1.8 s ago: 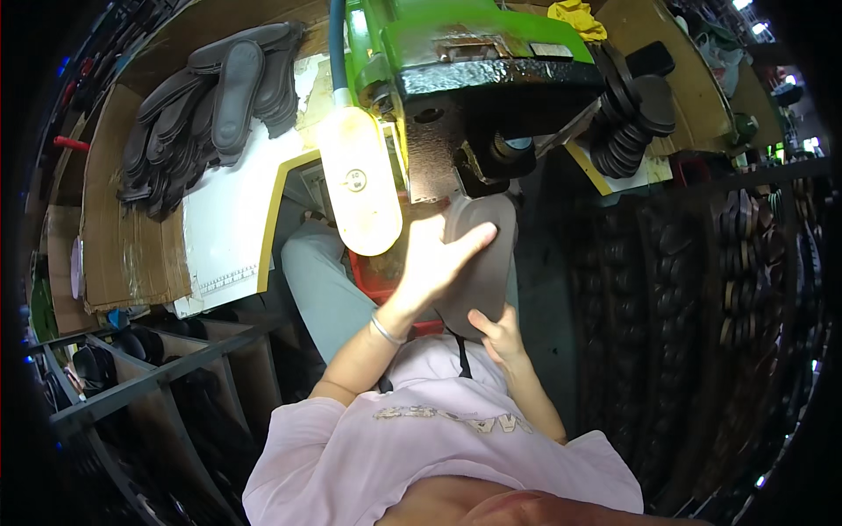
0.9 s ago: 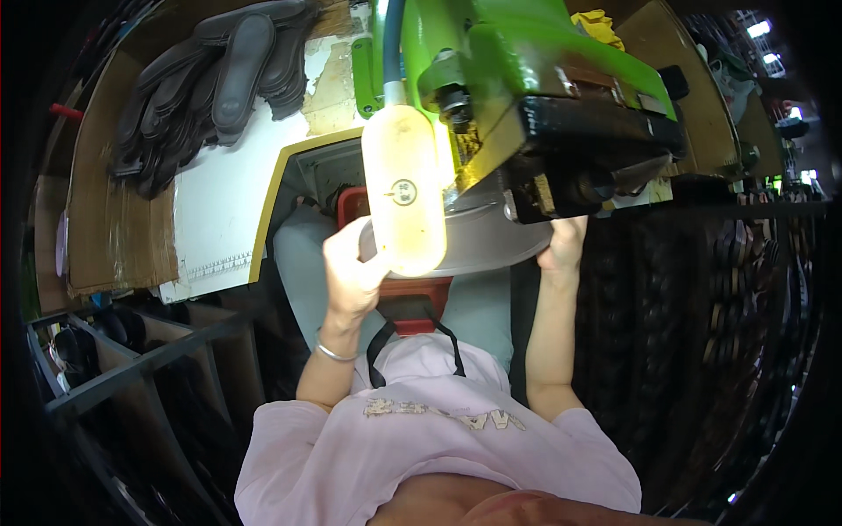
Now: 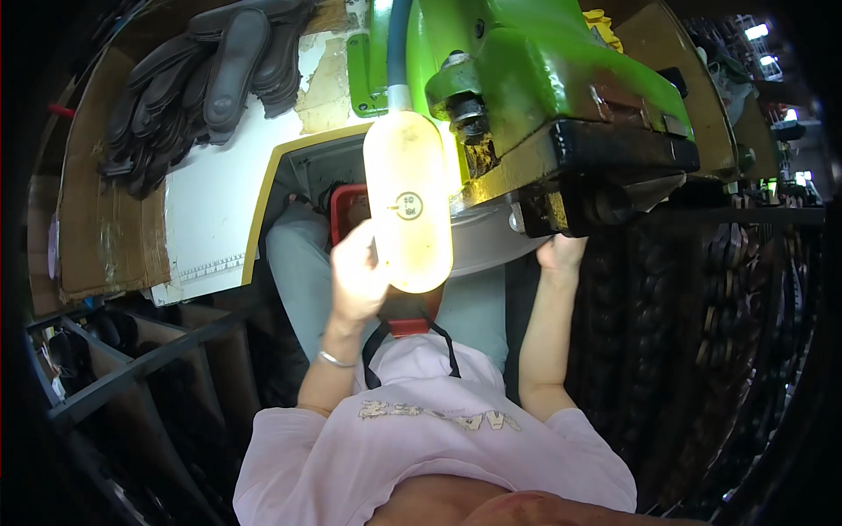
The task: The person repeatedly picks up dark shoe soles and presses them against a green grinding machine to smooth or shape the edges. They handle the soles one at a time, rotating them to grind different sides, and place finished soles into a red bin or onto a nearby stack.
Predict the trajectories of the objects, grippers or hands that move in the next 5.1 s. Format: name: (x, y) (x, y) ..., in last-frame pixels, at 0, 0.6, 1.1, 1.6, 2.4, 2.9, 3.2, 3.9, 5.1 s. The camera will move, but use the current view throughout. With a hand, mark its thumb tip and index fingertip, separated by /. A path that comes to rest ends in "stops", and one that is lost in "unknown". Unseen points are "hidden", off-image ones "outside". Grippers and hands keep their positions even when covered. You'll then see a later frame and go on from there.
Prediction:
dark shoe sole: (471, 239) (435, 279) (455, 285) (501, 254) (437, 280) (267, 248) (193, 228) stops
dark shoe sole: (280, 63) (280, 63) (280, 63) (280, 63) (280, 63) (280, 63) (280, 63) (249, 98) (495, 256)
left hand: (404, 251)/(399, 221) (407, 318)/(405, 292) (457, 245)/(457, 239) (426, 249)/(417, 225) (409, 326)/(402, 306) (211, 278)/(203, 263) (165, 210)/(155, 199) (246, 132)/(207, 111) (416, 246)/(409, 229)
right hand: (552, 196)/(561, 170) (457, 230)/(469, 207) (440, 342)/(440, 316) (566, 253)/(569, 238) (442, 240)/(458, 203) (400, 260)/(404, 237) (396, 265)/(398, 256) (431, 265)/(429, 263) (557, 264)/(563, 240)

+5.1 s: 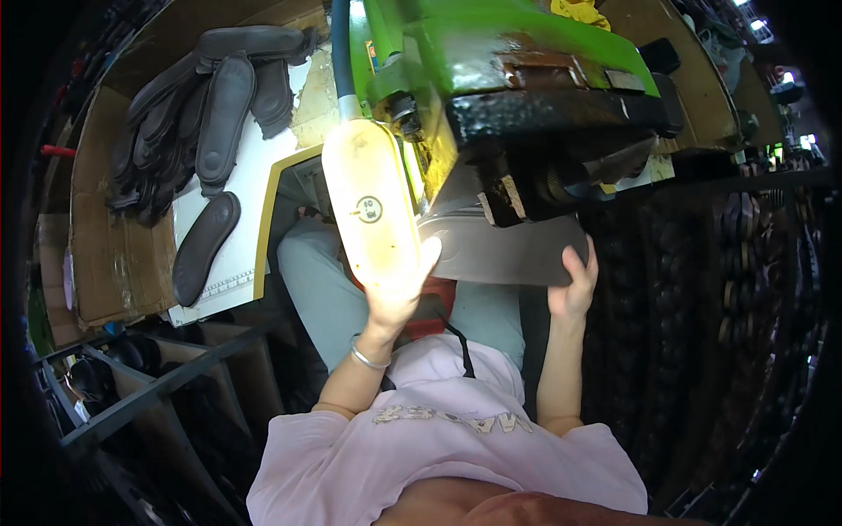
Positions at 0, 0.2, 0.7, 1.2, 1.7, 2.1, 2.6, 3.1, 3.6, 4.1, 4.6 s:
dark shoe sole: (500, 250) (465, 245) (443, 274) (442, 284) (518, 240) (521, 248) (456, 243) (434, 280) (568, 254) (570, 35) (549, 38)
left hand: (419, 247)/(411, 230) (384, 258)/(375, 234) (417, 296)/(415, 271) (429, 250)/(430, 247) (448, 239)/(442, 225) (463, 228)/(457, 235) (366, 252)/(361, 232) (393, 327)/(382, 326) (451, 277)/(454, 265) (544, 71)/(534, 54) (505, 42)/(493, 34)
right hand: (563, 253)/(569, 228) (547, 219)/(553, 198) (452, 228)/(467, 194) (452, 335)/(453, 316) (604, 203)/(598, 193) (608, 242)/(604, 230) (533, 192)/(526, 178) (436, 235)/(448, 204) (628, 222)/(636, 195) (581, 57)/(608, 49) (568, 64)/(579, 69)

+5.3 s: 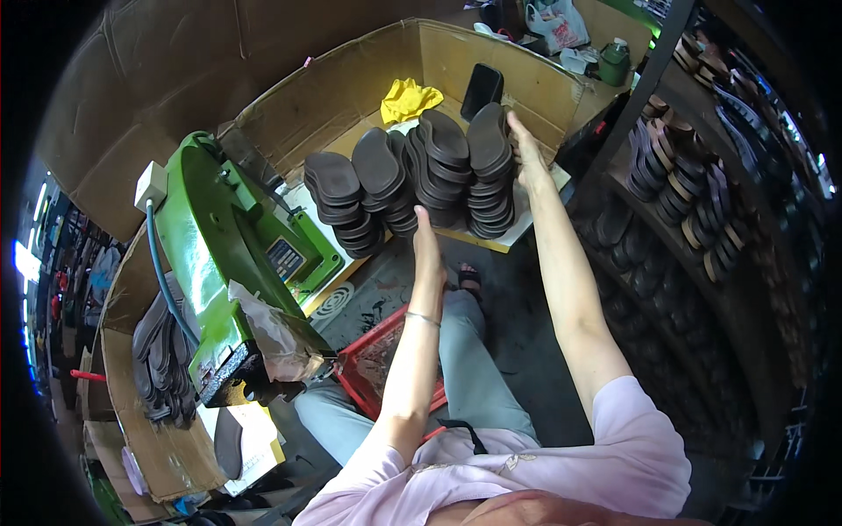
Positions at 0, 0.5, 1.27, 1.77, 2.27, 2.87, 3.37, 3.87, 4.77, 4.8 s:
dark shoe sole: (376, 162) (376, 162) (376, 162) (376, 162) (376, 162) (376, 162) (376, 162) (376, 162) (439, 191) (448, 201)
double stack of dark soles: (466, 168) (475, 164) (479, 196) (521, 270) (699, 375) (747, 345) (738, 330) (752, 295) hidden hidden
double stack of dark soles: (360, 195) (360, 195) (360, 195) (360, 195) (360, 195) (360, 195) (360, 195) (360, 195) (419, 209) (428, 218)
left hand: (422, 207)/(442, 211) (431, 210)/(449, 213) (443, 210)/(457, 206) (459, 284)/(482, 278) (667, 380)/(667, 329) (759, 311)/(733, 292) (754, 283)/(750, 290) (502, 281)/(497, 284) (385, 221)/(383, 220) (397, 230)/(395, 232)
right hand: (516, 117)/(512, 127) (519, 137)/(512, 145) (528, 182)/(527, 176) (566, 295)/(572, 274) (707, 423)/(704, 401) (763, 366)/(756, 357) (769, 323)/(764, 322) (710, 323)/(711, 321) (468, 188)/(465, 203) (484, 202)/(488, 217)

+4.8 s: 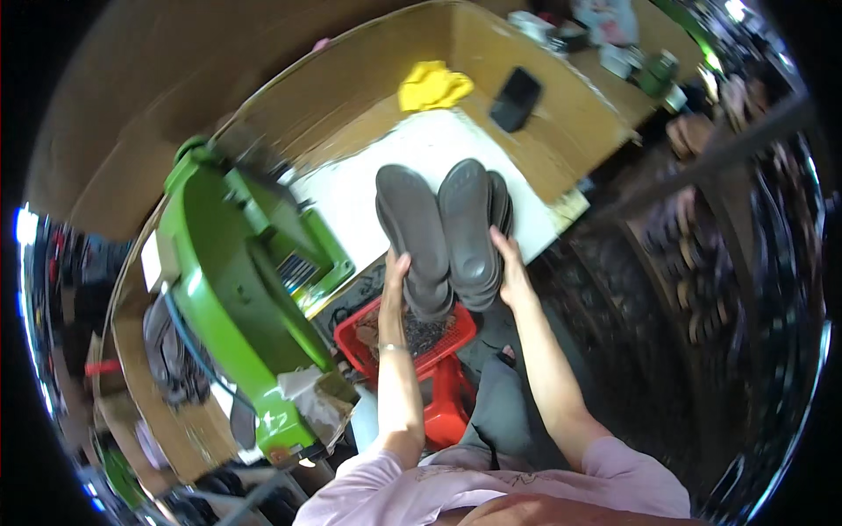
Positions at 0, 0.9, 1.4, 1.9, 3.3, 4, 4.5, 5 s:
dark shoe sole: (242, 421) (242, 421) (242, 421) (242, 421) (422, 363) hidden hidden hidden
dark shoe sole: (467, 224) (711, 468) hidden hidden hidden hidden hidden hidden
dark shoe sole: hidden hidden hidden hidden (220, 317) (321, 423) (409, 388) (418, 391)
double stack of dark soles: (445, 237) (703, 455) (711, 413) hidden hidden hidden hidden hidden
left hand: (415, 250)/(410, 239) (709, 448)/(705, 417) (739, 388)/(727, 393) (467, 419)/(456, 407) (239, 345)/(221, 351) (305, 420)/(268, 417) (394, 394)/(389, 377) (388, 389)/(385, 379)
right hand: (503, 230)/(502, 233) (694, 488)/(698, 473) (735, 418)/(729, 414) (670, 391)/(676, 391) (485, 315)/(484, 292) (395, 368)/(396, 370) (430, 414)/(426, 397) (451, 419)/(448, 396)

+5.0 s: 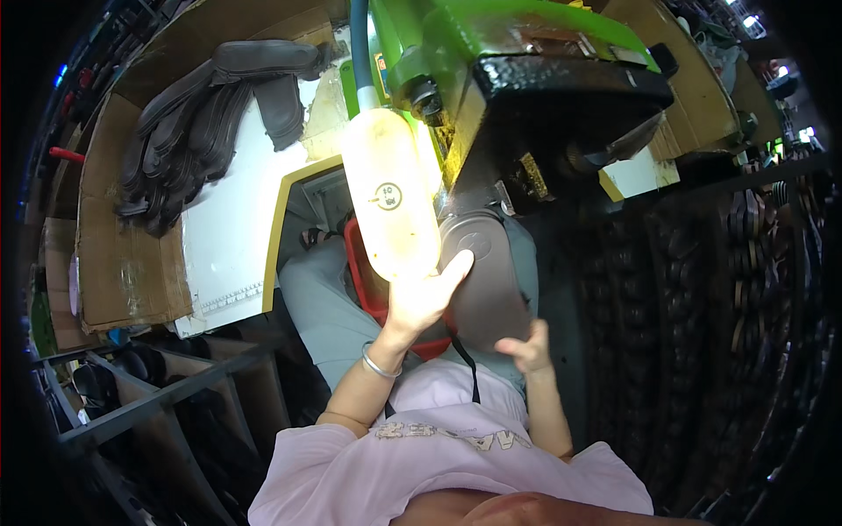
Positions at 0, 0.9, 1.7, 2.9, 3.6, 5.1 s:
dark shoe sole: (487, 283) (404, 263) (499, 281) (456, 281) (543, 73) (533, 77)
dark shoe sole: (279, 109) (279, 109) (279, 109) (279, 109) hidden (454, 273)
left hand: (464, 257)/(461, 243) (352, 276)/(353, 257) (474, 241)/(474, 237) (454, 334)/(450, 312) (253, 154)/(244, 153) (467, 259)/(462, 255)
right hand: (502, 342)/(505, 311) (519, 218)/(520, 184) (503, 347)/(503, 321) (456, 254)/(465, 203) (521, 99)/(543, 103) (468, 332)/(464, 312)

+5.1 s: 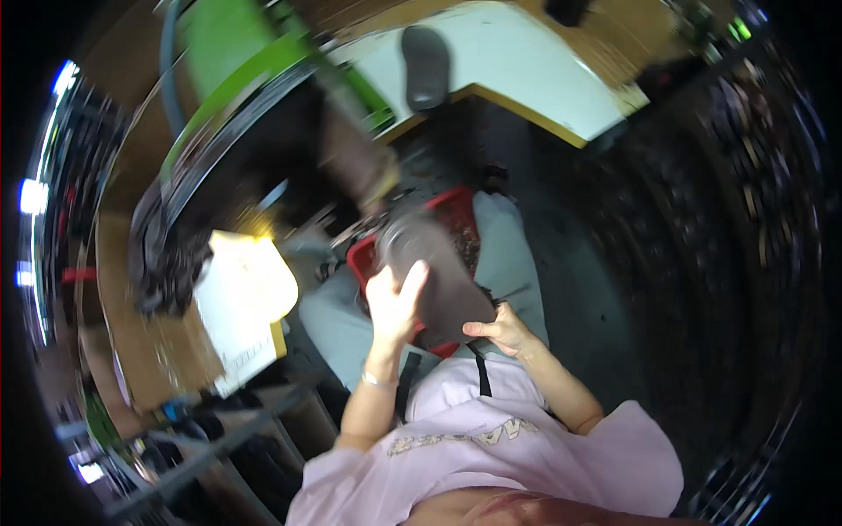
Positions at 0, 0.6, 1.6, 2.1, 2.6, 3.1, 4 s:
dark shoe sole: (434, 276) (437, 279) (354, 300) (417, 291) (378, 259) (355, 300) (424, 47)
dark shoe sole: (190, 164) (190, 164) (190, 164) (190, 164) (190, 164) (190, 164) (221, 131)
left hand: (424, 265)/(423, 261) (427, 267)/(423, 257) (368, 353)/(366, 337) (421, 248)/(420, 245) (396, 287)/(374, 261) (377, 341)/(370, 333) (246, 160)/(243, 160)
right hand: (463, 329)/(458, 309) (533, 300)/(532, 265) (416, 243)/(416, 214) (477, 340)/(478, 316) (525, 181)/(517, 173) (408, 250)/(406, 201) (430, 89)/(464, 79)

